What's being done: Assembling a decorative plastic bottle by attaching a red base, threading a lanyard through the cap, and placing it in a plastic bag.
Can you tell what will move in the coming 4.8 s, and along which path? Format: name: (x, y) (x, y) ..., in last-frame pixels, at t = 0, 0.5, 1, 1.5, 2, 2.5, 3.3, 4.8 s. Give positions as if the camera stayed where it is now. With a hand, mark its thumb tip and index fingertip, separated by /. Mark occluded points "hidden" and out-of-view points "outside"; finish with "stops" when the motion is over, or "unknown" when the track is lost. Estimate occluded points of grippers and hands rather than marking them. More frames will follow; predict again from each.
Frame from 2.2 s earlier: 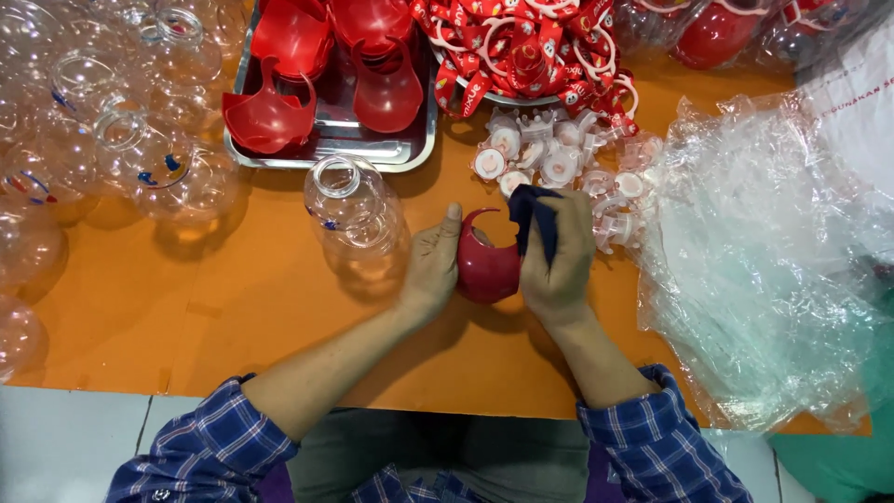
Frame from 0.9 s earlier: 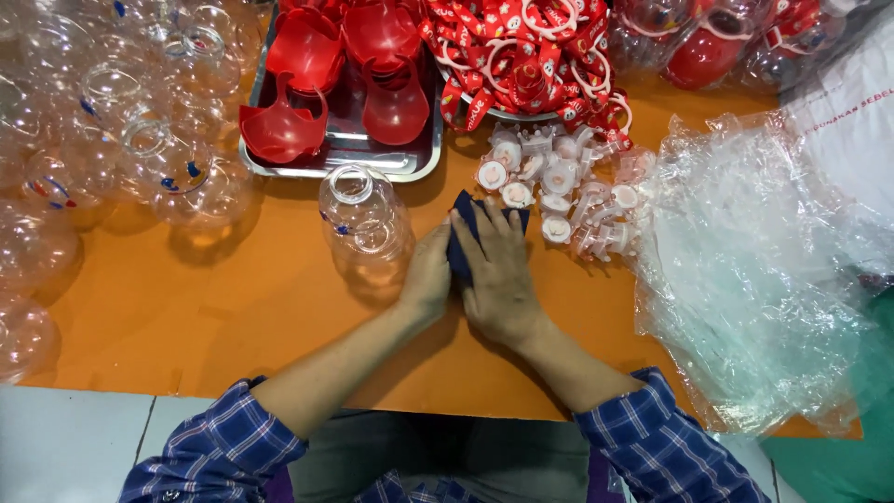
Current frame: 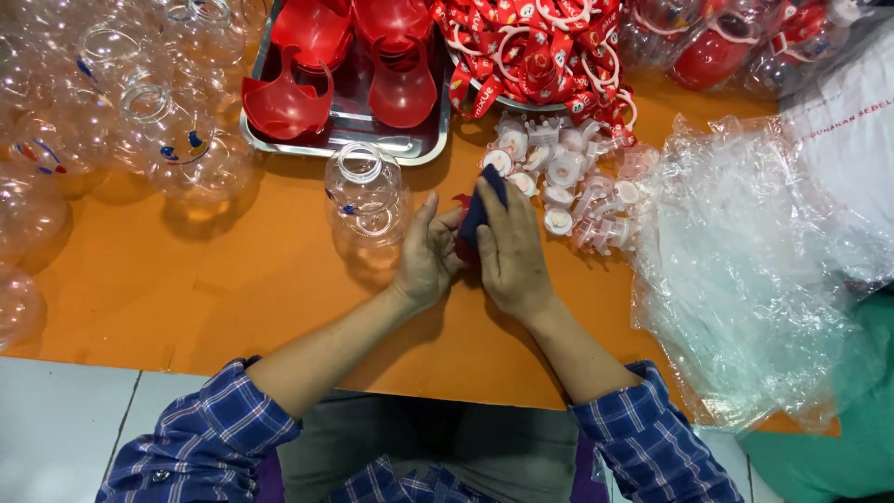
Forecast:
red plastic bottle base: (464, 224) (459, 210) (466, 225) (474, 241) (483, 262) (486, 267) (491, 275) (471, 227)
dark blue cloth: (483, 210) (476, 210) (471, 216) (504, 206) (514, 230) (471, 237) (512, 248) (510, 202)
left hand: (431, 200)/(484, 215) (415, 186)/(482, 204) (426, 181)/(484, 192) (424, 180)/(483, 215) (444, 192)/(479, 243) (455, 211)/(476, 260) (472, 215)/(477, 260) (450, 194)/(458, 200)
right hand: (480, 233)/(473, 187) (473, 239)/(466, 192) (459, 246)/(448, 206) (504, 225)/(494, 184) (515, 216)/(502, 234) (481, 243)/(464, 218) (511, 206)/(506, 251) (506, 221)/(517, 177)

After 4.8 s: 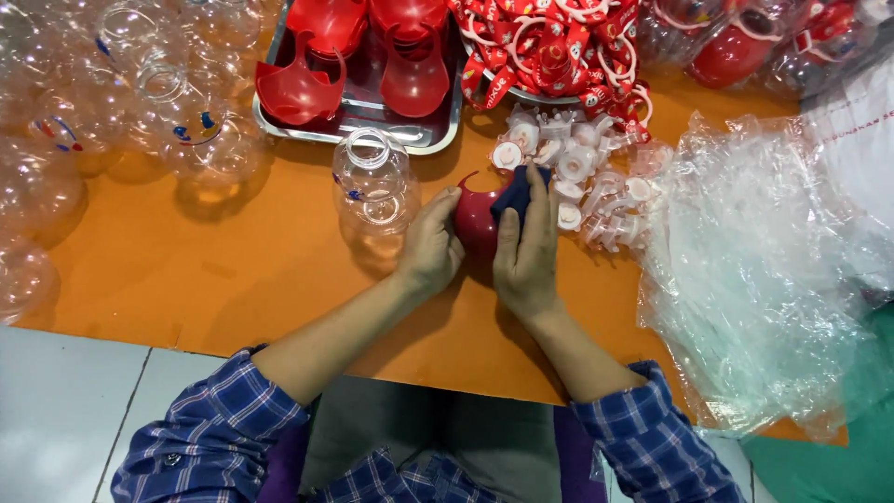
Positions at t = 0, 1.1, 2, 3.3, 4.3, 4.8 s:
red plastic bottle base: (478, 219) (485, 230) (484, 224) (474, 232) (477, 254) (479, 243)
dark blue cloth: (518, 194) (478, 249) (482, 238) (474, 251) (488, 211) (496, 201)
left hand: (459, 186)/(466, 192) (461, 192)/(501, 200) (456, 191)/(483, 207) (460, 188)/(496, 207) (467, 185)/(479, 207) (462, 184)/(479, 206)
right hand: (513, 214)/(526, 170) (466, 230)/(471, 221) (470, 226)/(473, 217) (475, 271)/(460, 261) (492, 208)/(495, 205) (506, 219)/(509, 205)

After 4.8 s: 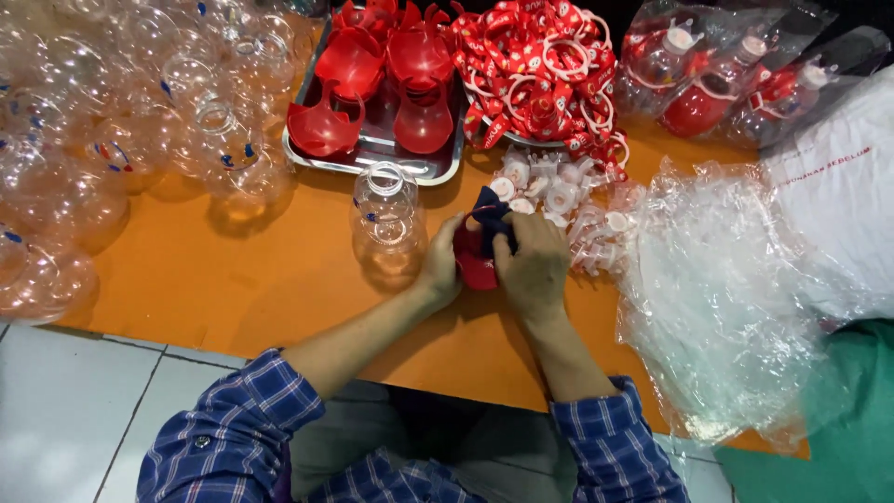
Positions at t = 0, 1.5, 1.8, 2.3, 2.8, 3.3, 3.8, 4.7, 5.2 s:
red plastic bottle base: (476, 257) (471, 250) (473, 258) (469, 238) (465, 236) (474, 250) (488, 256) (463, 280) (429, 256)
dark blue cloth: (492, 221) (471, 239) (490, 228) (474, 276) (462, 275) (467, 278) (552, 284) (541, 277) (541, 277)
left hand: (462, 205)/(477, 224) (447, 210)/(463, 233) (455, 211)/(470, 228) (463, 199)/(483, 222) (458, 200)/(479, 219) (463, 215)/(494, 223) (473, 223)/(479, 229) (433, 256)/(431, 249) (398, 220)/(383, 189)
right hand: (500, 237)/(503, 224) (461, 240)/(457, 228) (497, 240)/(496, 221) (475, 281)/(466, 270) (447, 285)/(451, 260) (444, 278)/(446, 253) (520, 270)/(527, 281) (484, 279)/(474, 278) (458, 229)/(443, 244)

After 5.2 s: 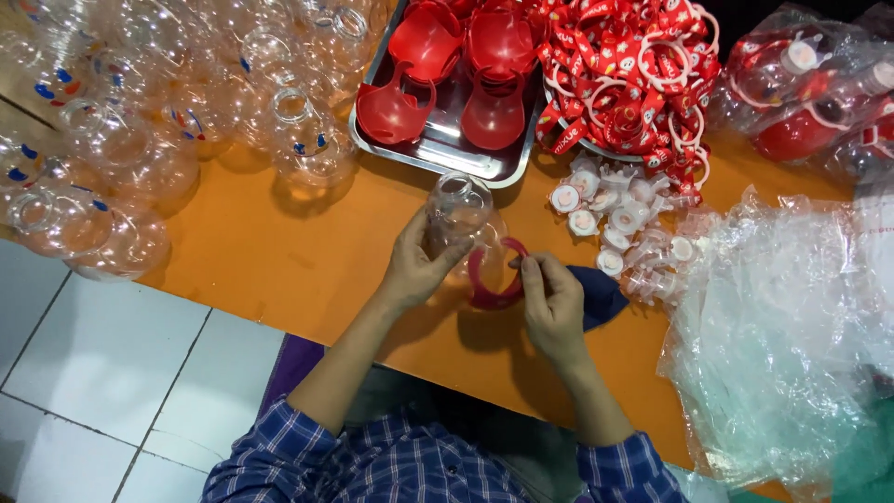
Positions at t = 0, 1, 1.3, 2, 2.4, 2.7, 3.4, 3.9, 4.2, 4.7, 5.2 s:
red plastic bottle base: (494, 279) (493, 298) (497, 299) (487, 300) (465, 251) (503, 235) (503, 236) (494, 232) (496, 235) (506, 238) (498, 231)
clear plastic bottle: (464, 224) (473, 259) (473, 265) (478, 274) (466, 234) (493, 227) (510, 228) (502, 224) (505, 228) (517, 232) (511, 232)
left hand: (467, 238)/(456, 202) (487, 285)/(482, 233) (483, 292)/(484, 240) (480, 298)/(485, 229) (483, 265)/(437, 191) (488, 284)/(469, 203) (512, 277)/(494, 200) (516, 276)/(502, 194) (514, 280)/(504, 198) (513, 287)/(511, 194) (481, 244)/(493, 180)
right hand: (529, 259)/(509, 268) (517, 226)/(504, 230) (514, 223)/(503, 208) (521, 211)/(500, 202) (453, 266)/(482, 203) (484, 259)/(521, 176) (496, 271)/(535, 186) (499, 272)/(531, 206) (505, 275)/(538, 199) (495, 283)/(523, 210) (587, 189)/(577, 175)

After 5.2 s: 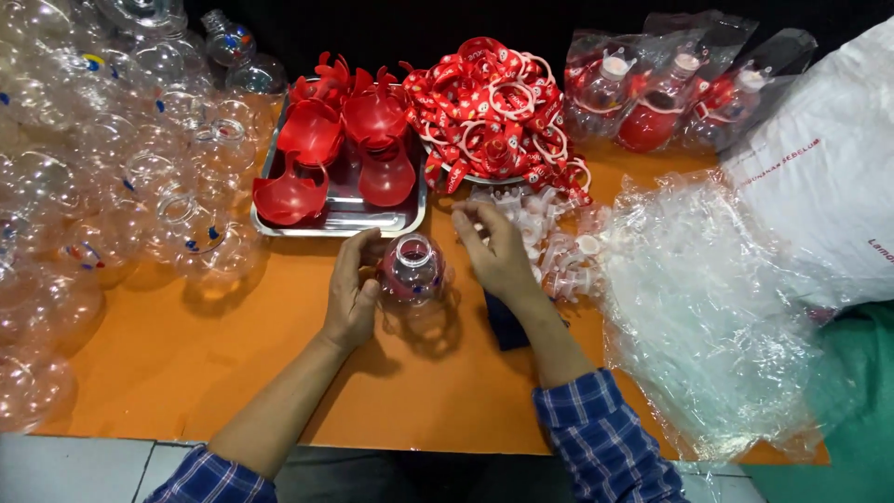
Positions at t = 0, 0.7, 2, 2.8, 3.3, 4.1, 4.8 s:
red lanyard with pink ring: (511, 103) (502, 96) (508, 226) (506, 436) (499, 437) (439, 392) (390, 382)
left hand: (372, 287)/(378, 230) (363, 255)/(380, 224) (328, 278)/(336, 240) (466, 398)/(461, 364) (439, 429)/(438, 358) (394, 373)/(394, 354) (190, 341)/(226, 325)
right hand: (457, 212)/(450, 204) (514, 101)/(527, 97) (529, 111)/(536, 105) (510, 296)/(508, 293) (493, 314)/(489, 312) (522, 261)/(500, 273) (561, 304)/(547, 296)

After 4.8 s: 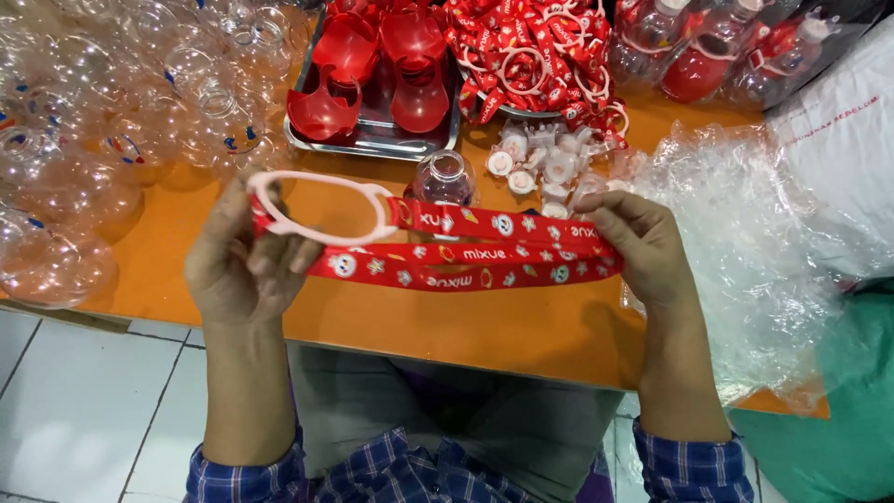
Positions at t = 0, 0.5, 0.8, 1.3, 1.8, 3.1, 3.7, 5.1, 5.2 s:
red lanyard with pink ring: (433, 240) (440, 265) (444, 253) (448, 245) (452, 237) (452, 243) stops
left hand: (242, 199)/(275, 189) (432, 206)/(444, 212) (400, 184)/(410, 191) (427, 192)/(420, 202) (434, 176)/(428, 181) (405, 171)/(405, 187) (402, 184)/(399, 202) (408, 170)/(419, 177) (399, 164)/(409, 181)
right hand: (594, 214)/(579, 209) (504, 229)/(479, 219) (496, 200)/(492, 213) (471, 193)/(476, 205) (469, 167)/(473, 182) (473, 169)/(472, 185) (474, 184)/(474, 196) (479, 168)/(478, 196) (479, 172)/(478, 201)

